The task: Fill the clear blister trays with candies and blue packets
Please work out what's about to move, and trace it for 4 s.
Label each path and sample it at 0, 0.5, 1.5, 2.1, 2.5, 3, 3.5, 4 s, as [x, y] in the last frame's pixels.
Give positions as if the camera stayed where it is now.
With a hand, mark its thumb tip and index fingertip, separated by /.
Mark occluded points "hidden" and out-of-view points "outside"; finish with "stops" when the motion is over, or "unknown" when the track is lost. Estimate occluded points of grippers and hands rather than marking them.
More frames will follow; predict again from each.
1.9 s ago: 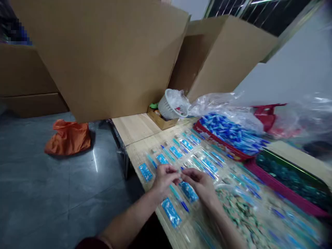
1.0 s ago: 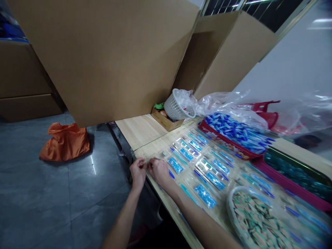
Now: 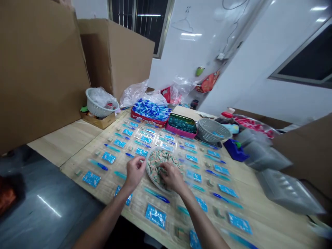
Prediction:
left hand: [146, 161]/[147, 161] [156, 162]/[156, 162] [166, 166]/[164, 164] [165, 168]/[163, 165] [169, 171]/[170, 170] [164, 171]/[170, 167] [164, 174]/[169, 173] [165, 170]/[169, 170]
right hand: [164, 173]/[160, 167] [161, 165]/[158, 163] [169, 171]/[165, 167] [173, 175]/[171, 173] [175, 171]/[172, 170] [173, 174]/[168, 169] [174, 178]/[170, 174] [174, 173]/[171, 169]

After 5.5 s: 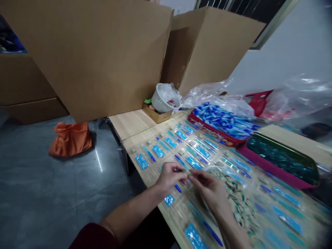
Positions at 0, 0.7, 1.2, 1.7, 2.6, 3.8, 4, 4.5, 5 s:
small tan and green candy stack: [187, 175] [152, 172] [152, 174] [150, 173] [154, 175] stops
left hand: [191, 175]/[187, 172] [148, 174]/[151, 171] [147, 177]/[153, 177] [146, 174]/[153, 173] [217, 190]/[224, 192] [233, 205]/[242, 206] [228, 202]/[237, 205] [224, 202]/[232, 203] [226, 202]/[234, 203]
right hand: [189, 177]/[189, 172] [155, 176]/[154, 173] [155, 173]/[153, 175] [152, 177]/[150, 180] [222, 208]/[216, 198] [244, 211]/[242, 207] [245, 214]/[244, 211] [243, 214]/[238, 207] [245, 214]/[241, 209]

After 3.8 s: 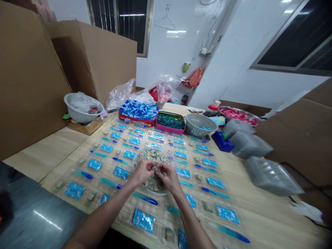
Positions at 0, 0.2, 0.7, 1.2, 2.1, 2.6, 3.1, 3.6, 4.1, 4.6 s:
right hand: [156, 171]/[155, 169] [158, 173]/[157, 171] [158, 173]/[155, 170] [159, 172]/[156, 171] [157, 170]/[153, 167] [158, 170]/[154, 170] [157, 172]/[153, 173] [158, 175]/[155, 176] [159, 170]/[157, 172] [159, 170]/[159, 171]

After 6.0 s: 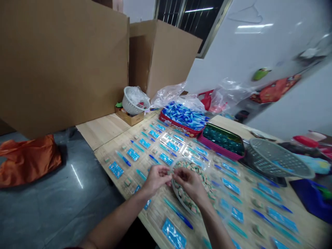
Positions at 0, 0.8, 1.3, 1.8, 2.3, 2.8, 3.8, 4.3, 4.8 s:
small tan and green candy stack: [172, 174] [144, 163] [149, 161] hidden hidden hidden hidden hidden hidden
left hand: [173, 176]/[170, 171] [135, 162]/[134, 163] [147, 165]/[144, 163] [171, 170]/[168, 166] [193, 183]/[194, 175] [193, 186]/[201, 181] [192, 188]/[196, 187] [192, 189]/[196, 188] [191, 187]/[197, 184]
right hand: [172, 174]/[174, 176] [146, 164]/[144, 166] [151, 164]/[148, 164] [184, 175]/[182, 174] [202, 185]/[200, 182] [205, 189]/[201, 189] [202, 194]/[197, 190] [203, 192]/[197, 190] [202, 192]/[200, 189]

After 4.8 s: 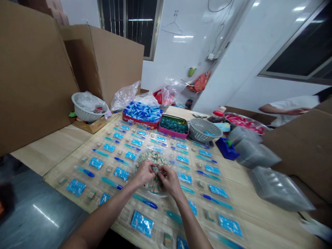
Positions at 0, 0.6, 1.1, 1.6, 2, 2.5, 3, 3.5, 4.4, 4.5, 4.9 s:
small tan and green candy stack: [157, 169] [159, 170] [159, 171] [160, 170] [159, 170] [159, 171] [160, 170] [158, 168] [158, 170] [158, 171] [142, 182]
left hand: [152, 173]/[157, 169] [159, 172]/[157, 170] [157, 173]/[159, 172] [156, 174]/[161, 172] [157, 174]/[162, 169] [155, 174]/[161, 168] [155, 174]/[162, 168] [160, 171]/[159, 168] [159, 174]/[156, 170] [159, 174]/[156, 171] [140, 180]/[138, 172]
right hand: [160, 174]/[158, 172] [160, 171]/[162, 170] [160, 175]/[160, 173] [162, 172]/[160, 172] [162, 172]/[159, 172] [162, 174]/[156, 169] [161, 175]/[157, 169] [161, 172]/[159, 165] [159, 174]/[160, 172] [159, 173]/[160, 171] [141, 184]/[142, 182]

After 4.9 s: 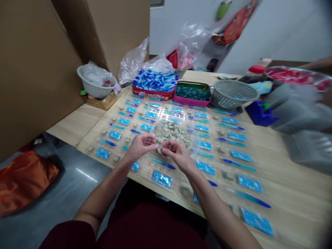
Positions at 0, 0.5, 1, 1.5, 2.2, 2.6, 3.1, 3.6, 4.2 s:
small tan and green candy stack: [160, 148] [144, 173] stops
left hand: [159, 146]/[155, 140] [141, 146]/[139, 146] [143, 151]/[141, 151] [143, 152]/[142, 152] [148, 144]/[147, 143] [144, 173]/[141, 168] [144, 172]/[142, 169] [145, 171]/[143, 168] [159, 139]/[153, 136]
right hand: [160, 149]/[160, 148] [150, 171]/[146, 176] [150, 173]/[148, 176] [147, 173]/[147, 174] [177, 150]/[177, 148] [148, 178]/[146, 175] [149, 177]/[145, 174] [152, 178]/[146, 173] [198, 142]/[196, 133]

